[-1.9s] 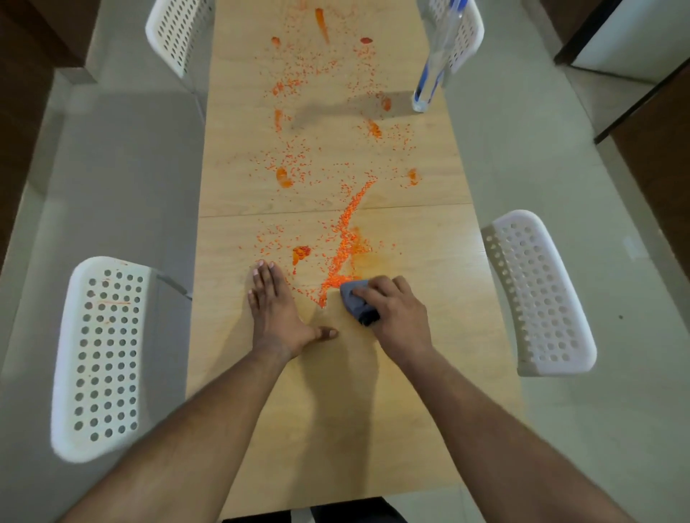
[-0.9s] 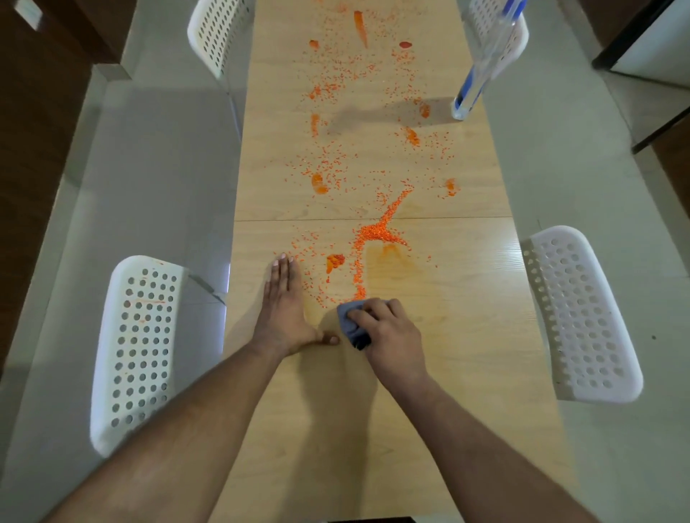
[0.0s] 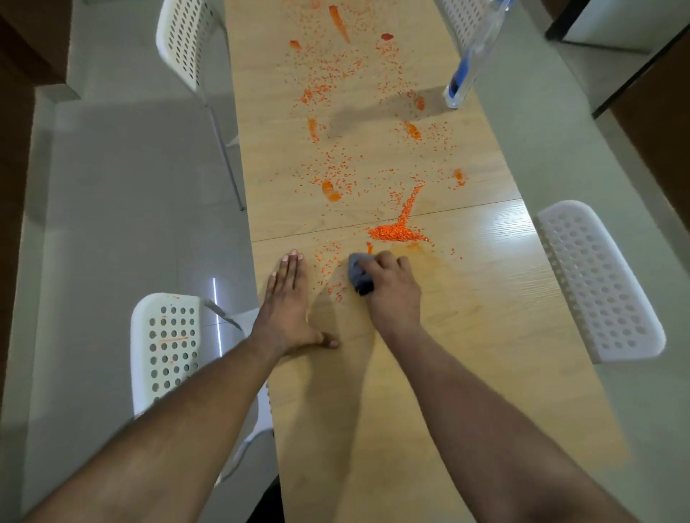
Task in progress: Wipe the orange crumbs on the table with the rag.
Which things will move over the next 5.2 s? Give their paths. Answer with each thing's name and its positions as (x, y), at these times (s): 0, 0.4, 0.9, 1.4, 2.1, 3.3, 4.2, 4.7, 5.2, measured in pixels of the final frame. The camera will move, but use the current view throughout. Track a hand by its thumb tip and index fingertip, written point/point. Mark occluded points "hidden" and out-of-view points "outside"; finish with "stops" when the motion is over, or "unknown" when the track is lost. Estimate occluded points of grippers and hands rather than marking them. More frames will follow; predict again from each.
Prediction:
grey-blue folded rag: (361, 273) (346, 290) (353, 225) (308, 280) (290, 269) (361, 208) (396, 191) (371, 198) (412, 244)
pile of orange crumbs: (397, 231) (392, 227) (402, 224) (388, 225) (388, 225) (413, 208) (395, 172) (407, 174) (396, 171)
left hand: (345, 343)/(294, 252) (329, 336)/(287, 244) (322, 332)/(284, 240) (307, 316)/(272, 226) (299, 306)/(263, 221) (348, 289)/(303, 222) (405, 282)/(338, 220) (403, 284)/(334, 218) (390, 278)/(356, 219)
right hand: (378, 289)/(364, 268) (364, 312)/(350, 282) (368, 239)/(358, 217) (317, 302)/(311, 277) (296, 296)/(295, 265) (377, 218)/(366, 200) (413, 193)/(396, 181) (388, 197)/(371, 188) (430, 253)/(412, 234)

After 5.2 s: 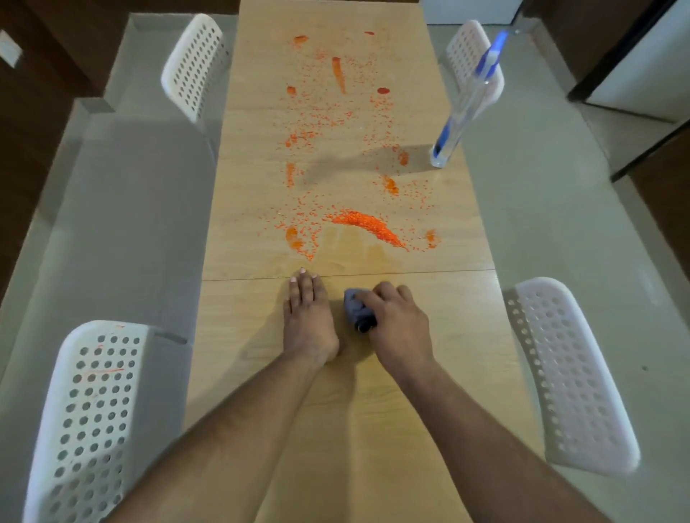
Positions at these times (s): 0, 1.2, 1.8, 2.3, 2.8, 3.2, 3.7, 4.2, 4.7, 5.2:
grey-blue folded rag: (359, 308) (425, 342) (444, 310) (433, 280) (432, 289) (395, 233) (436, 245) (452, 235) (412, 190) (418, 215)
pile of orange crumbs: (365, 223) (365, 223) (365, 223) (365, 223) (365, 223) (361, 217) (381, 216) (381, 216) (378, 211) (373, 209)
left hand: (337, 338)/(308, 272) (395, 359)/(361, 293) (426, 336)/(387, 297) (429, 332)/(383, 291) (422, 310)/(376, 278) (446, 294)/(371, 272) (447, 272)/(390, 256) (451, 270)/(391, 258) (439, 237)/(382, 247) (439, 233)/(371, 243)
right hand: (375, 321)/(360, 298) (446, 360)/(427, 337) (464, 315)/(444, 301) (449, 281)/(433, 274) (450, 291)/(429, 284) (409, 227)/(387, 222) (454, 245)/(438, 241) (469, 235)/(449, 228) (424, 187)/(407, 185) (429, 215)/(413, 212)

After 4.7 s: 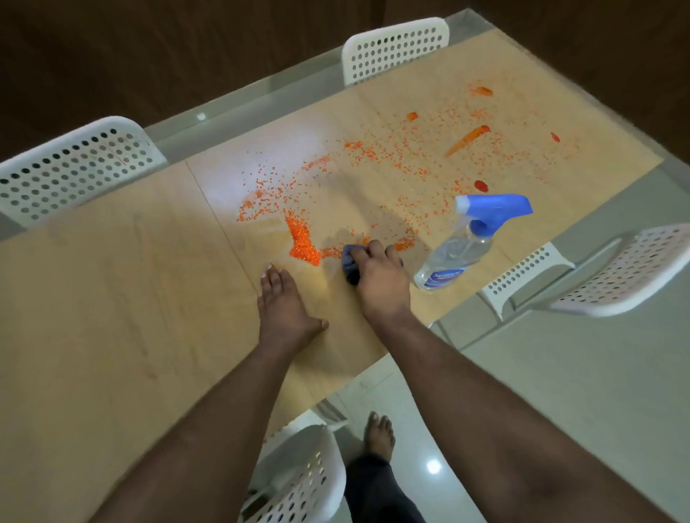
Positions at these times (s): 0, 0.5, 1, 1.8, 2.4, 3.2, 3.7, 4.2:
grey-blue folded rag: (353, 263) (329, 283) (328, 245) (297, 232) (299, 197) (270, 186) (222, 201) (250, 177)
pile of orange crumbs: (303, 242) (303, 237) (298, 234) (304, 200) (348, 216) (327, 198) (315, 189) (317, 187)
left hand: (326, 321)/(274, 267) (329, 318)/(269, 255) (316, 307)/(261, 252) (291, 285)/(246, 230) (275, 267)/(229, 221) (255, 253)/(202, 202) (240, 254)/(204, 201) (242, 224)/(207, 197)
right hand: (363, 273)/(357, 256) (337, 295)/(330, 277) (347, 260)/(331, 233) (313, 244)/(302, 219) (312, 204)/(305, 186) (284, 193)/(278, 175) (234, 209)/(222, 189) (263, 188)/(254, 164)

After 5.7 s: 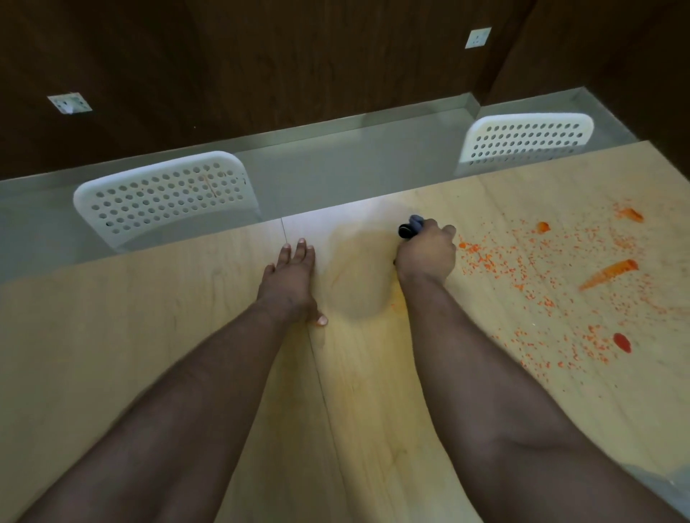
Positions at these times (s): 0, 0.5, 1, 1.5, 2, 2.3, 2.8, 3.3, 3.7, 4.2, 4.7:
grey-blue folded rag: (413, 226) (356, 274) (398, 295) (458, 329) (437, 404) (443, 418) (449, 426) stops
clear spray bottle with blue nozzle: (663, 483) (663, 483) (663, 483) (663, 483) (663, 483) (663, 483) (642, 493) (656, 508) outside outside outside
pile of orange crumbs: hidden (441, 313) (475, 313) (471, 299) (476, 310) stops
left hand: (323, 319)/(306, 242) (327, 321)/(316, 267) (348, 339)/(330, 289) (379, 379)/(353, 308) (381, 409)/(365, 356) (383, 443)/(364, 387) (449, 517)/(390, 428) outside/(393, 452) outside/(328, 483) outside/(102, 522) outside
right hand: (417, 244)/(423, 228) (369, 291)/(366, 265) (412, 325)/(406, 289) (476, 352)/(470, 322) (436, 444)/(438, 402) (432, 480)/(455, 420) (551, 509)/(605, 509) (564, 503)/(615, 498) outside outside outside/(33, 480)

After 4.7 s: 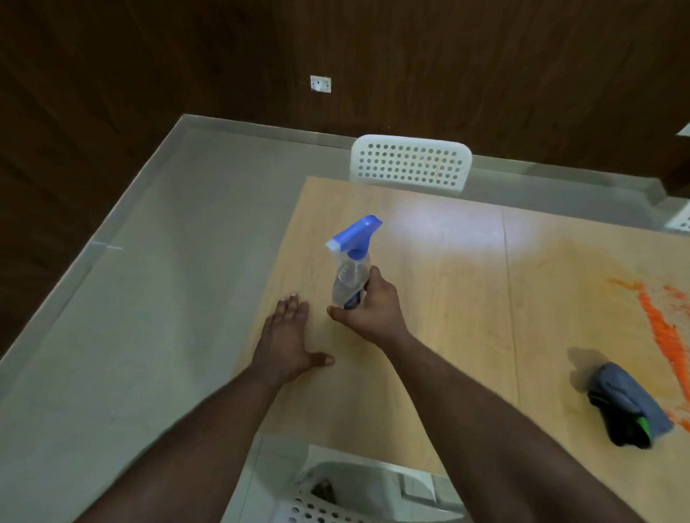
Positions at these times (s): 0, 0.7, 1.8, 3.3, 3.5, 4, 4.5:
grey-blue folded rag: (629, 404) (629, 404) (611, 391) (656, 443) outside outside outside
clear spray bottle with blue nozzle: (353, 266) (343, 281) outside stops
pile of orange crumbs: (666, 338) (666, 338) (666, 338) (666, 338) (678, 342) outside outside
left hand: (336, 357)/(301, 295) (338, 353)/(310, 308) (613, 434)/(577, 365) (655, 425)/(634, 357) (663, 429)/(639, 359) outside/(657, 360) outside/(657, 356)
right hand: (329, 311)/(355, 283) (336, 331)/(360, 279) (619, 412)/(638, 382) (680, 487)/(678, 445) outside outside outside

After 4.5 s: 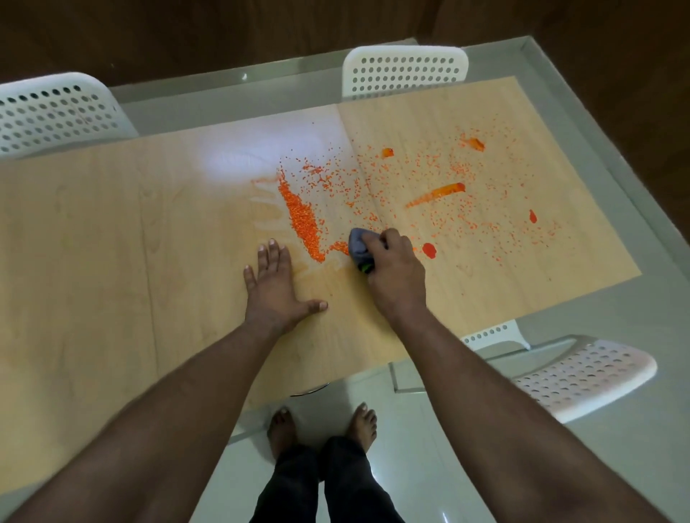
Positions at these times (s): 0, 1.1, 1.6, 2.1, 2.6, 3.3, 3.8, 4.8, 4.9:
grey-blue folded rag: (363, 248) (277, 348) (282, 351) (305, 260) (300, 263) (258, 227) (288, 164) (234, 133) (235, 130)
pile of orange crumbs: (304, 221) (291, 228) (291, 228) (298, 217) (316, 207) (316, 207) (320, 168) (334, 178) (334, 178)
left hand: (327, 302)/(278, 244) (242, 348)/(227, 289) (256, 327)/(238, 283) (279, 281)/(254, 241) (282, 274)/(255, 219) (267, 248)/(244, 188) (263, 225)/(237, 166) (259, 191)/(240, 135) (261, 188)/(245, 132)
right hand: (377, 268)/(368, 238) (314, 362)/(305, 322) (313, 370)/(306, 337) (325, 274)/(319, 254) (309, 290)/(298, 269) (276, 265)/(271, 236) (312, 198)/(315, 172) (256, 175)/(259, 145) (253, 169)/(255, 143)

